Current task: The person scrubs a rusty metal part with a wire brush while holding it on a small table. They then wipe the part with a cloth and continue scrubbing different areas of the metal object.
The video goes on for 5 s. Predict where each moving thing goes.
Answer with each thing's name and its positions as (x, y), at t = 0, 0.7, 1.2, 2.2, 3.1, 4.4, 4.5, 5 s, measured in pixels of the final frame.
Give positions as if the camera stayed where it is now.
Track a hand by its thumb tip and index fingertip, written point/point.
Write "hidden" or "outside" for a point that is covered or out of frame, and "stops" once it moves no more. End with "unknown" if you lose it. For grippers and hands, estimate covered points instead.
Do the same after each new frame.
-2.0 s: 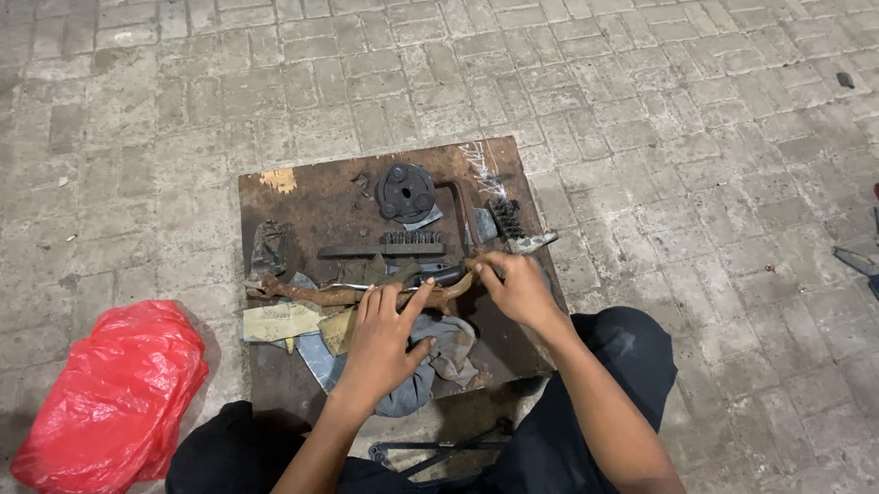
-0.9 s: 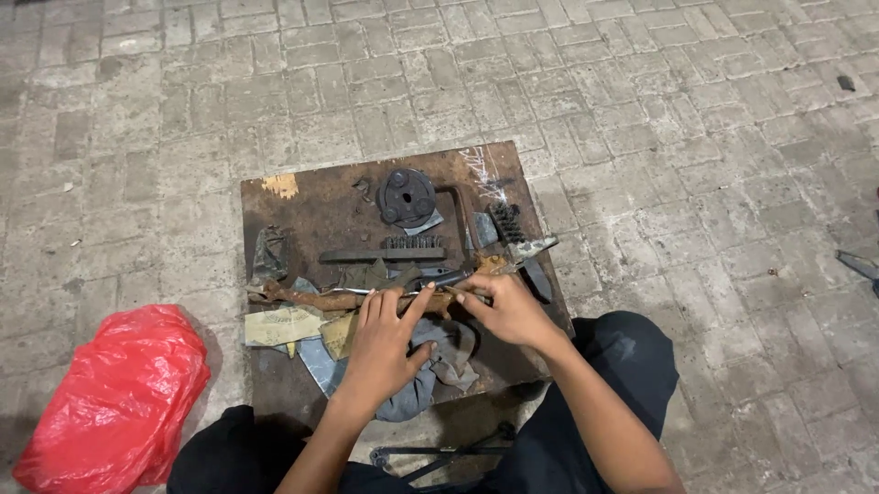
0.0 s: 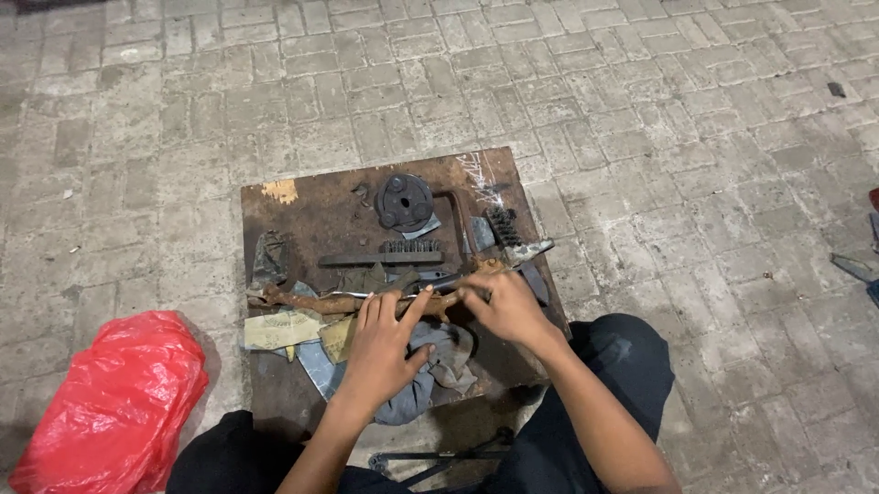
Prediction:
small dark piece of sandpaper: (467, 287) (459, 293) (478, 275) (463, 285) (453, 294) (441, 308) (457, 294) (452, 300)
left hand: (427, 347)/(427, 290) (427, 344)/(427, 288) (426, 343)/(426, 286) (431, 339)/(426, 278) (427, 337)/(422, 278) (430, 331)/(417, 269) (429, 338)/(420, 275) (428, 338)/(421, 276)
right hand: (467, 295)/(458, 291) (460, 298)/(447, 297) (481, 277)/(473, 275) (467, 293)/(461, 281) (453, 304)/(449, 283) (445, 313)/(438, 297) (463, 302)/(453, 287) (459, 312)/(449, 290)

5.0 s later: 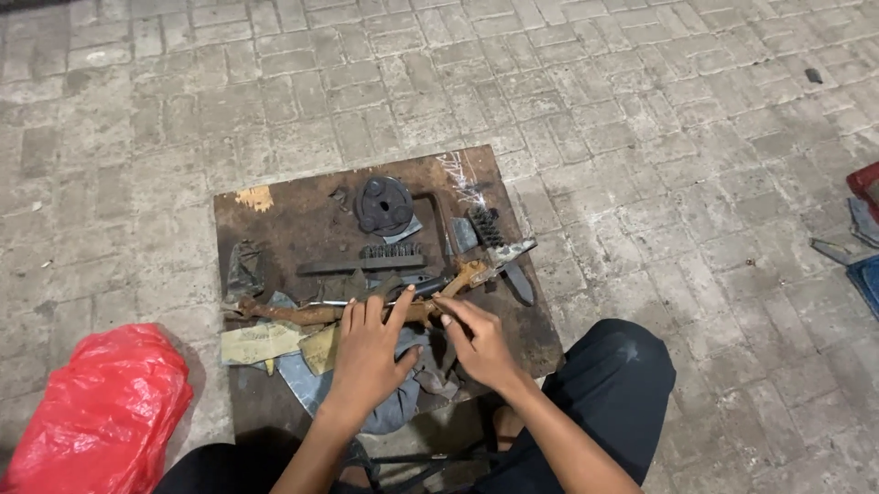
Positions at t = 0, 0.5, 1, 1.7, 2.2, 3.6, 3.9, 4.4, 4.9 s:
small dark piece of sandpaper: (439, 309) (459, 288) (457, 298) (461, 291) (474, 280) (471, 284) (478, 289) stops
right hand: (447, 320)/(436, 298) (462, 303)/(461, 276) (460, 313)/(458, 285) (464, 304)/(461, 278) (482, 289)/(474, 274) (479, 290)/(470, 285) (480, 295)/(470, 289) (488, 282)/(477, 282) (482, 288)/(473, 288)

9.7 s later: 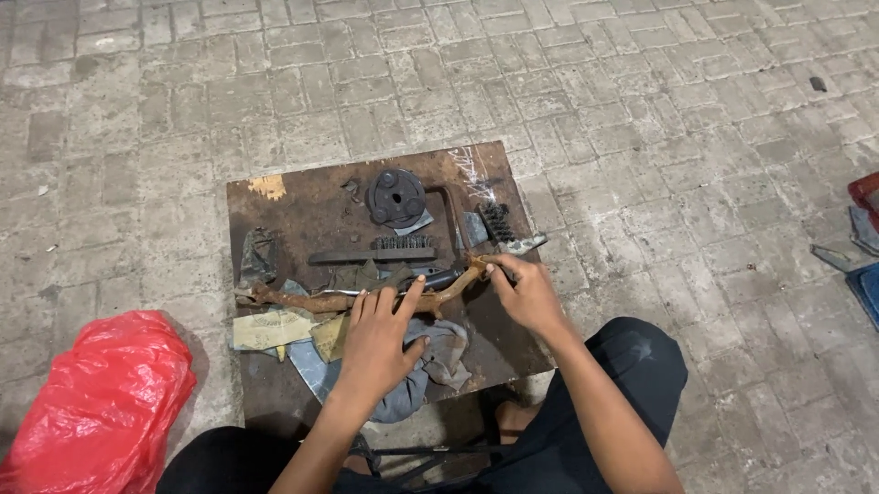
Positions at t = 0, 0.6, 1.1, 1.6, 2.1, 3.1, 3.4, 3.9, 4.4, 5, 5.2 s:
small dark piece of sandpaper: (493, 268) (501, 271) (496, 272) (456, 331) (454, 328) (484, 284) (462, 280) (463, 283) (452, 289) (455, 286) (462, 265)
right hand: (495, 269)/(483, 265) (499, 272)/(486, 269) (504, 266)/(490, 265) (455, 339)/(441, 334) (461, 338)/(461, 338) (488, 285)/(476, 283) (466, 290)/(454, 273) (465, 286)/(455, 279) (459, 294)/(447, 290) (465, 287)/(456, 291) (474, 281)/(462, 282)

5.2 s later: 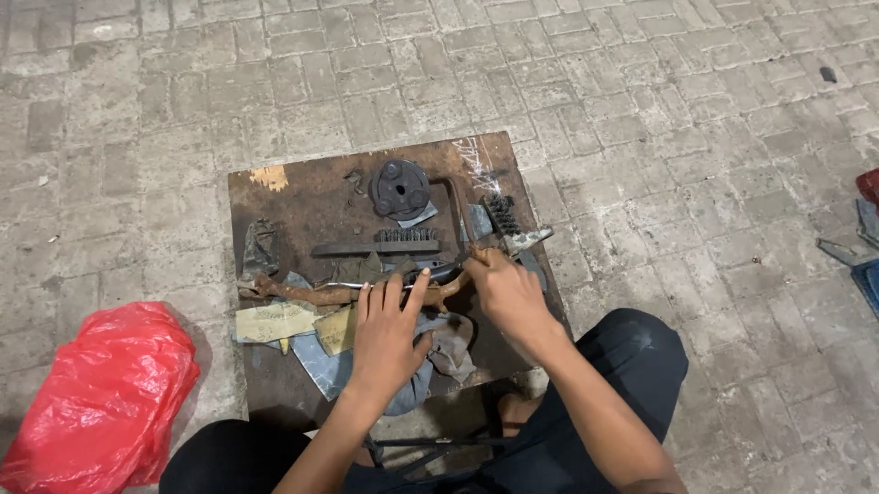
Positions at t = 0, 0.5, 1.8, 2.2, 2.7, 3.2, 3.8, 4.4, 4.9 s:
small dark piece of sandpaper: (467, 258) (466, 259) (469, 268) (457, 285) (465, 277) (474, 266) (476, 266) (472, 269) (465, 280)
right hand: (479, 274)/(467, 275) (478, 272)/(469, 275) (474, 279)/(462, 272) (464, 291)/(446, 289) (465, 287)/(452, 281) (480, 270)/(466, 266) (480, 274)/(468, 271) (475, 275)/(466, 271) (463, 283)/(449, 283)

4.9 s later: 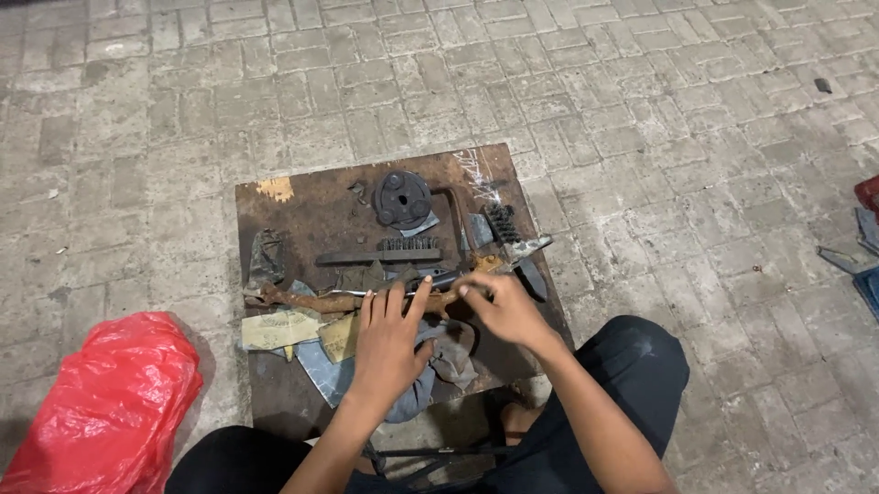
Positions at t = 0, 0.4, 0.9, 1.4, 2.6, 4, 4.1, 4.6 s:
right hand: (464, 290)/(450, 290) (476, 283)/(467, 277) (472, 286)/(460, 285) (459, 296)/(446, 297) (474, 294)/(458, 296) stops

